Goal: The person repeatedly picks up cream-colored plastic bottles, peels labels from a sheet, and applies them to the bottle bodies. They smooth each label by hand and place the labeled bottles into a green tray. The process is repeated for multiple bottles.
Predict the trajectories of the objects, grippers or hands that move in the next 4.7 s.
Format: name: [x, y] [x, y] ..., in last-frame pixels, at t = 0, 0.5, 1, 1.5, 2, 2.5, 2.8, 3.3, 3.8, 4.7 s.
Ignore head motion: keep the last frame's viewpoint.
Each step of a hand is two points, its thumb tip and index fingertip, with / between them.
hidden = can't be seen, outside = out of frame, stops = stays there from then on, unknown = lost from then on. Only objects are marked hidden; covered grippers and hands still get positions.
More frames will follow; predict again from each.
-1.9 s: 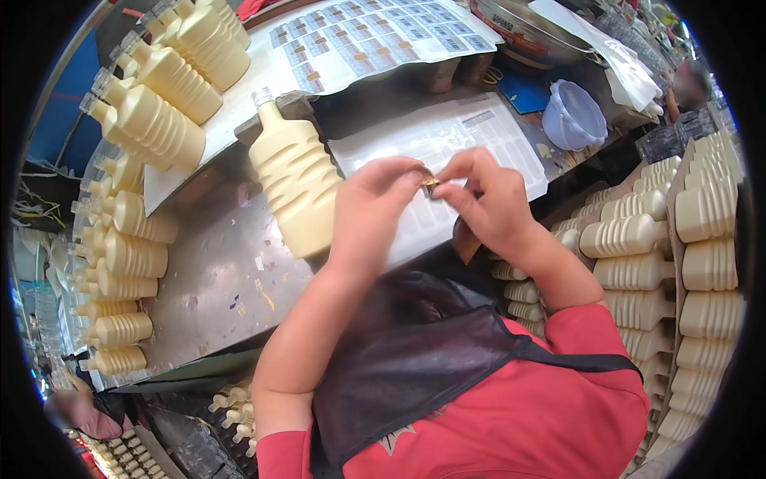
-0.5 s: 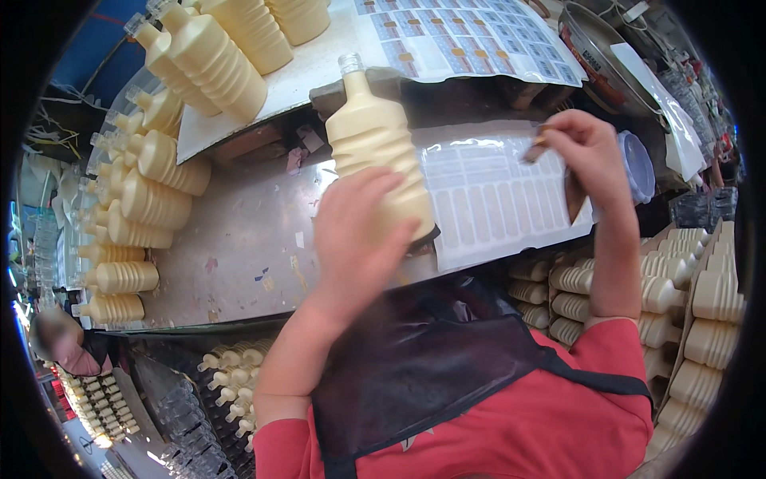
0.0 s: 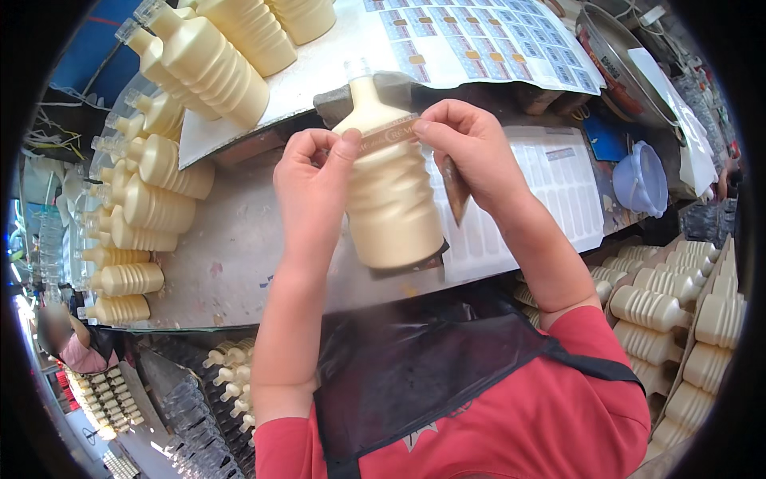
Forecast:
flat brown scraper: [455, 189] [432, 191] [446, 190] [443, 192] [441, 193] [443, 193] [440, 193] [446, 184] [435, 193] [444, 195]
left hand: [354, 135]/[348, 151] [360, 130]/[342, 120] [360, 128]/[344, 116] [368, 134]/[351, 119] [365, 130]/[353, 119] stops
right hand: [416, 126]/[418, 131] [411, 128]/[412, 132] [405, 122]/[399, 116] [404, 120]/[395, 117] stops

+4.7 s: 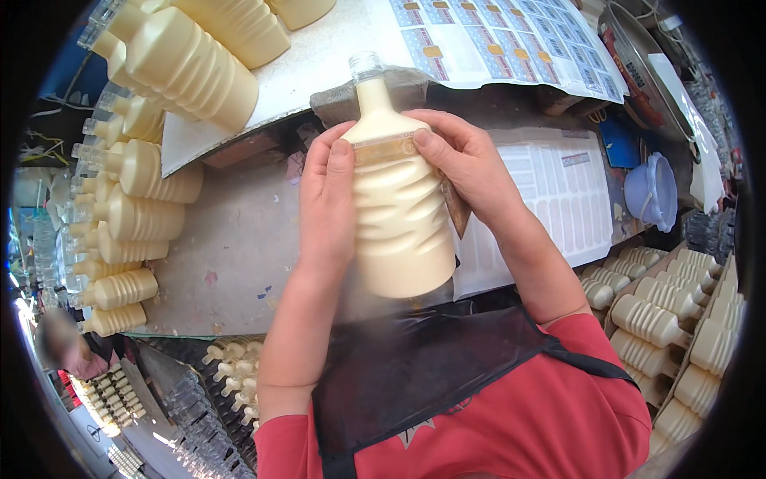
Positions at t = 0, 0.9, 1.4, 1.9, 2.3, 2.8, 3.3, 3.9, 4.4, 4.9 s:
flat brown scraper: [457, 210] [460, 212] [455, 214] [454, 216] [455, 216] [455, 215] [454, 214] [468, 213] [458, 216] [490, 223]
left hand: [341, 138]/[358, 126] [401, 187]/[360, 137] [357, 145]/[366, 129] [341, 147]/[364, 130] [352, 156]/[356, 137] [384, 167]/[354, 138] [372, 165]/[352, 138] [395, 174]/[352, 134] [363, 140]/[356, 126] [287, 197]/[285, 176]
right hand: [414, 134]/[402, 119] [407, 142]/[413, 118] [398, 143]/[407, 118] [396, 144]/[407, 118] [398, 144]/[407, 116] [400, 143]/[410, 114] [399, 143]/[408, 116] [422, 125]/[418, 114] [416, 129]/[407, 119] [460, 145]/[450, 145]

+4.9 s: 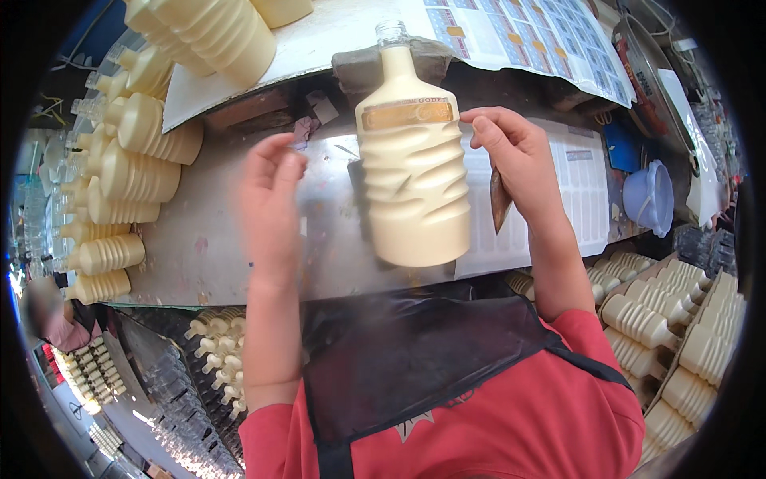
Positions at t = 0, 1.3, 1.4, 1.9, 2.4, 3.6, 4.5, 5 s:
flat brown scraper: [499, 201] [478, 223] [478, 221] [473, 228] [484, 227] [482, 250] [483, 228] [488, 227]
left hand: [294, 157]/[293, 136] [348, 243]/[345, 224] [345, 243]/[341, 225] [337, 240]/[336, 224] [340, 244]/[339, 226] [371, 256]/[367, 235] [388, 289]/[383, 269] [379, 297]/[374, 279]
right hand: [477, 122]/[464, 121] [426, 171]/[413, 159] [426, 172]/[413, 163] [432, 176]/[431, 173] [455, 163]/[452, 159] [463, 189]/[456, 161] [463, 170]/[458, 141] [471, 165]/[464, 137]

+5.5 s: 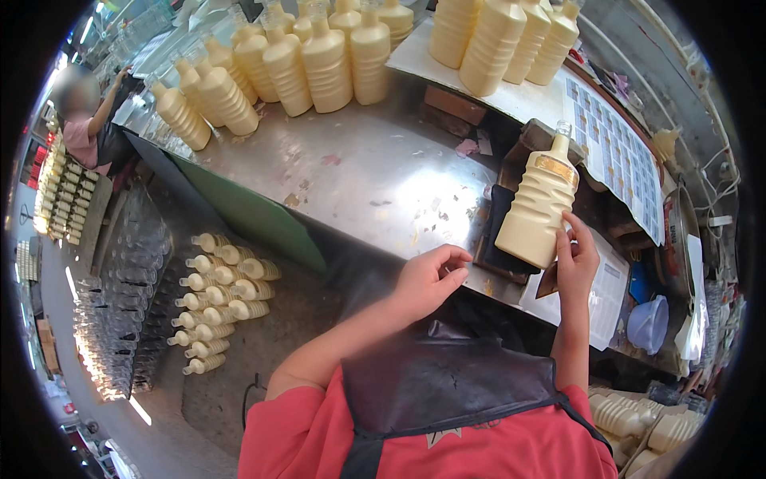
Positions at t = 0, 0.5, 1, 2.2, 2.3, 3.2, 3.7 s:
cream ribbed bottle: [539, 206] [539, 206] [539, 206] [537, 198] [537, 200] [509, 199] [503, 196]
gold label strip: [554, 169] [554, 169] [554, 169] [556, 169] [556, 171] [525, 166] [519, 163]
flat brown scraper: [547, 281] [545, 287] [546, 290] [533, 284] [531, 284] [558, 278] [560, 272]
left hand: [465, 271]/[465, 258] [427, 227]/[428, 216] [375, 22]/outside [444, 90]/[450, 77] [467, 117]/[474, 104] [497, 212]/[486, 158] [494, 210]/[485, 165]
right hand: [560, 235]/[563, 214] [558, 241]/[560, 220] [558, 247]/[562, 226] [543, 229]/[549, 211] [541, 228]/[548, 210] [564, 228]/[568, 212] [571, 223]/[569, 213]

